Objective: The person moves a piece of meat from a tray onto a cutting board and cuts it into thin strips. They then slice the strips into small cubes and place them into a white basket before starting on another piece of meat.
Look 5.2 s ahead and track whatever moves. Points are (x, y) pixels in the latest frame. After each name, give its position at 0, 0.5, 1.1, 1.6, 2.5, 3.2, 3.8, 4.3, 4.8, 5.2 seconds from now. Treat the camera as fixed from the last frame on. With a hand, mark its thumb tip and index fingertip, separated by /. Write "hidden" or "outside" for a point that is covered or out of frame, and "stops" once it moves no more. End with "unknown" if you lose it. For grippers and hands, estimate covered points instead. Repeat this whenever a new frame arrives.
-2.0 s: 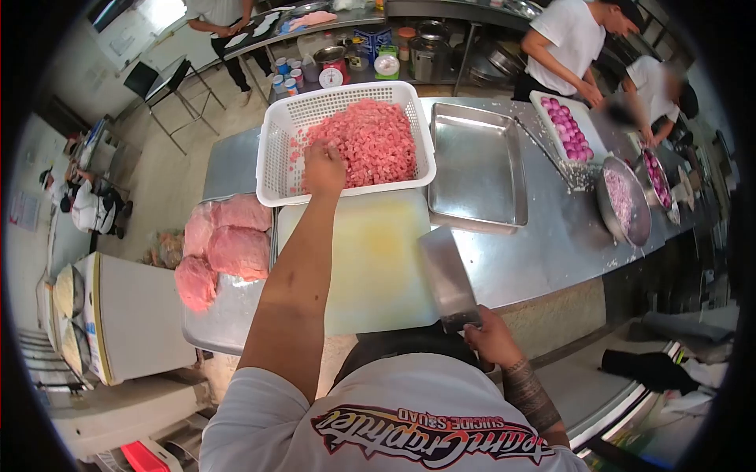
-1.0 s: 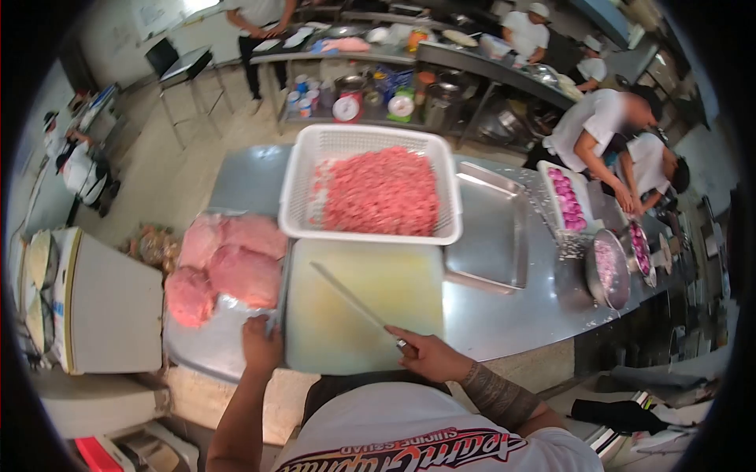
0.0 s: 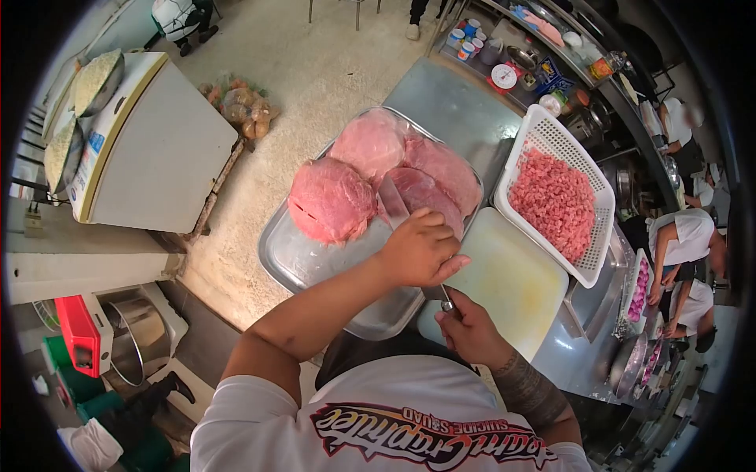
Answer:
steel cleaver with wooden handle: (404, 224) (390, 204) (429, 236) (438, 251) (508, 273) (487, 244) (444, 212) (440, 212) (497, 261) (485, 256)
left hand: (463, 264)/(450, 252) (445, 251)/(430, 246) (477, 217)/(456, 218) (282, 188)/(271, 189) (416, 327)/(410, 306) (392, 334)/(388, 316) (502, 247)/(488, 242) (496, 247)/(486, 241) (505, 258)/(481, 243) (505, 256)/(505, 238)
right hand: (438, 316)/(436, 289) (431, 303)/(430, 276) (476, 255)/(473, 263) (474, 313)/(461, 303) (518, 326)/(523, 322) (521, 286)/(526, 275) (510, 291)/(508, 278) (504, 290)/(501, 278) (516, 278)/(524, 282) (508, 276)/(522, 283)

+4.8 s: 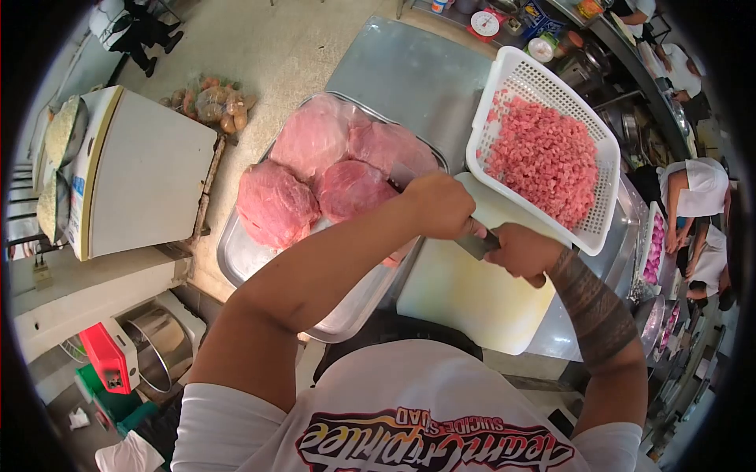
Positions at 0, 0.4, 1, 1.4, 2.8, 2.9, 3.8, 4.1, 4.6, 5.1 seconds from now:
steel cleaver with wooden handle: (470, 240) (460, 232) (460, 268) (471, 283) (464, 300) (473, 307) (513, 327) (523, 322) (539, 316) (541, 319)
large slab of raw meat: (356, 195) (356, 195) (369, 217) (368, 220) (370, 212) (372, 214) (347, 164) (359, 228) (504, 319) (489, 293)
left hand: (479, 236)/(450, 219) (481, 232)/(481, 210) (364, 279)/(393, 238) (372, 272)/(396, 233) (373, 247)/(403, 219) (369, 246)/(405, 214) (342, 157)/(355, 148) (345, 233)/(368, 210) (482, 336)/(521, 336) (506, 281)/(492, 249)
right hand: (493, 259)/(505, 263) (489, 254)/(507, 260) (489, 311)/(490, 311) (491, 321)/(487, 323) (477, 338)/(472, 323) (483, 348)/(478, 328) (503, 367)/(503, 362) (514, 361)/(513, 356) (538, 356)/(536, 346) (542, 355)/(545, 342)

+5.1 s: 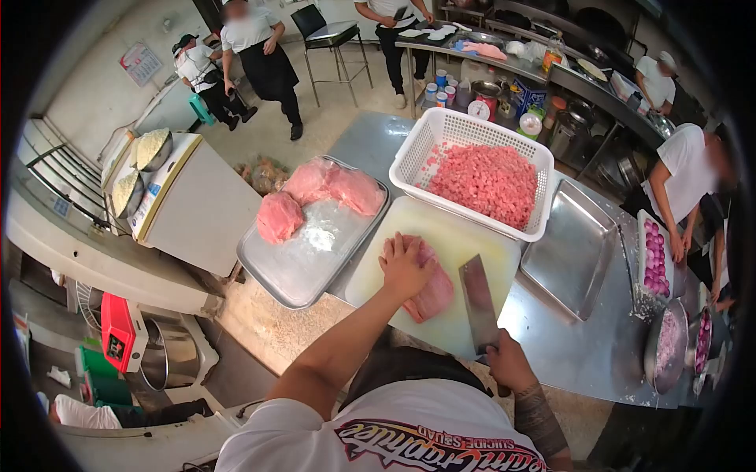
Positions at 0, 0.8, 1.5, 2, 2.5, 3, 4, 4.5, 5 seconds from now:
steel cleaver with wooden handle: (480, 306) (477, 293) (475, 288) (467, 278) (462, 278) (451, 272) (458, 300) (460, 297) (459, 284)
left hand: (432, 265)/(416, 239) (446, 268)/(442, 238) (441, 250)/(437, 231) (426, 241)/(422, 234) (453, 195)/(452, 214) (444, 208)/(437, 220) (438, 260)/(446, 258) (423, 251)/(419, 226) (427, 275)/(427, 253)
right hand: (489, 348)/(495, 337) (483, 341)/(493, 325) (482, 345)/(491, 333) (480, 335)/(489, 329) (482, 327)/(489, 319) (472, 319)/(477, 309) (476, 355)/(481, 343) (485, 352)/(488, 341) (480, 344)/(484, 336)

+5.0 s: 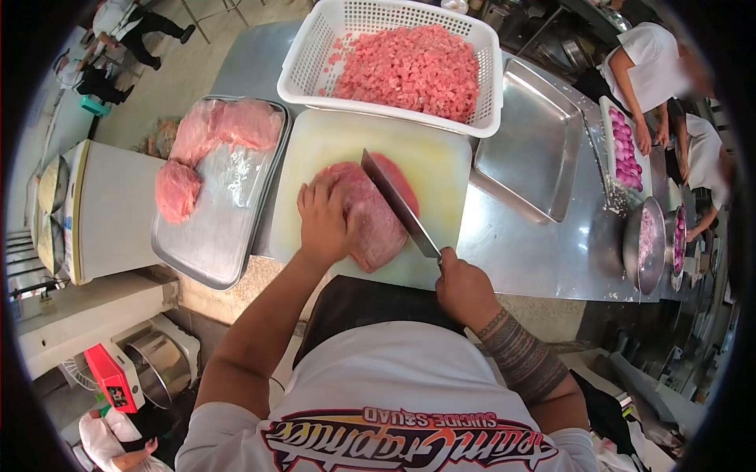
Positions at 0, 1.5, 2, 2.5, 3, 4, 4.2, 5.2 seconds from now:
steel cleaver with wooden handle: (400, 206) (366, 173) (387, 188) (356, 163) (359, 171) (384, 214) (380, 206) (375, 200)
left hand: (357, 207)/(349, 179) (351, 180)/(355, 168) (349, 185)/(352, 170) (349, 186)/(350, 169) (348, 184)/(349, 167) (364, 107)/(354, 136) (356, 109)/(348, 133) (354, 98)/(348, 119)
right hand: (445, 276)/(447, 265) (407, 241)/(409, 229) (436, 270)/(439, 256) (400, 232)/(402, 215) (402, 241)/(402, 223) (427, 286)/(431, 273) (421, 281)/(425, 267) (417, 271)/(422, 260)

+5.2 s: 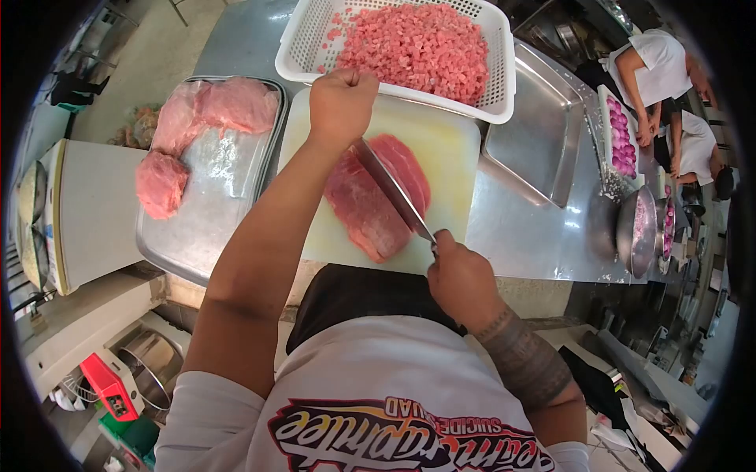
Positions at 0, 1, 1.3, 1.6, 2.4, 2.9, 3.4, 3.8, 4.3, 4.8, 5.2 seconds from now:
steel cleaver with wooden handle: (393, 189) (373, 178) (411, 227) (380, 193) (462, 204) (474, 210) (475, 204) (459, 207) (428, 219) (401, 211) (409, 216)
stack of raw meat slices: (404, 172) (404, 172) (404, 172) (404, 172) (407, 189) (415, 170) (406, 184) (390, 165) stops
left hand: (369, 77)/(361, 100) (350, 83)/(339, 107) (410, 138)/(388, 151) (369, 104)/(352, 120) (379, 182)/(423, 158) (390, 172)/(414, 156) (387, 181)/(413, 171) (396, 193)/(398, 186) (414, 205)/(416, 197) (402, 206)/(402, 192) (411, 216)/(410, 199)
right hand: (436, 262)/(441, 251) (421, 248)/(424, 235) (454, 298)/(457, 285) (417, 250)/(421, 238) (446, 279)/(457, 274) (447, 277)/(459, 275) (451, 276)/(458, 273) (469, 279)/(475, 276) (467, 293)/(479, 282) (485, 305)/(487, 308) (610, 365)/(621, 356)

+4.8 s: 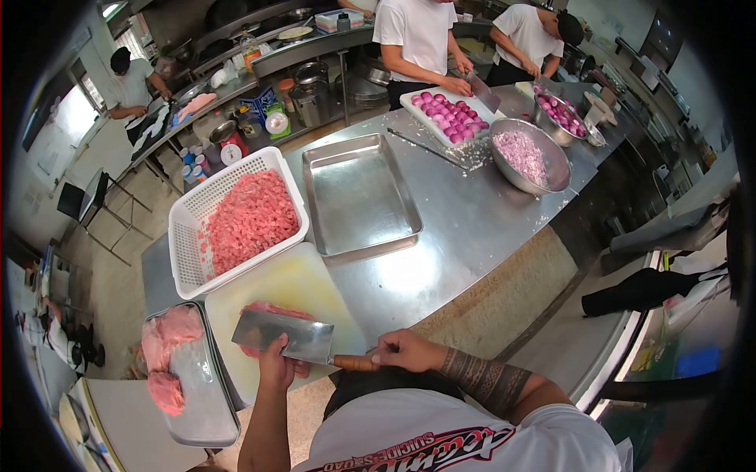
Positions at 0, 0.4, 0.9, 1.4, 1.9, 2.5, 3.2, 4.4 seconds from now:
steel cleaver with wooden handle: (287, 337) (290, 338) (291, 338) (290, 339) (290, 339) (276, 331) (283, 338) (250, 332)
left hand: (281, 335)/(283, 325) (286, 338)/(287, 327) (283, 336)/(285, 327) (285, 336)/(285, 323) (288, 339)/(294, 330) (283, 339)/(289, 332) (280, 335)/(288, 332) (252, 332)/(249, 310)
right hand: (376, 360)/(388, 360) (445, 339)/(470, 314) (521, 374)/(551, 367) (381, 430)/(382, 417) (329, 329)/(346, 326) (310, 393)/(318, 373) (346, 366)/(320, 339) (305, 363)/(305, 348)

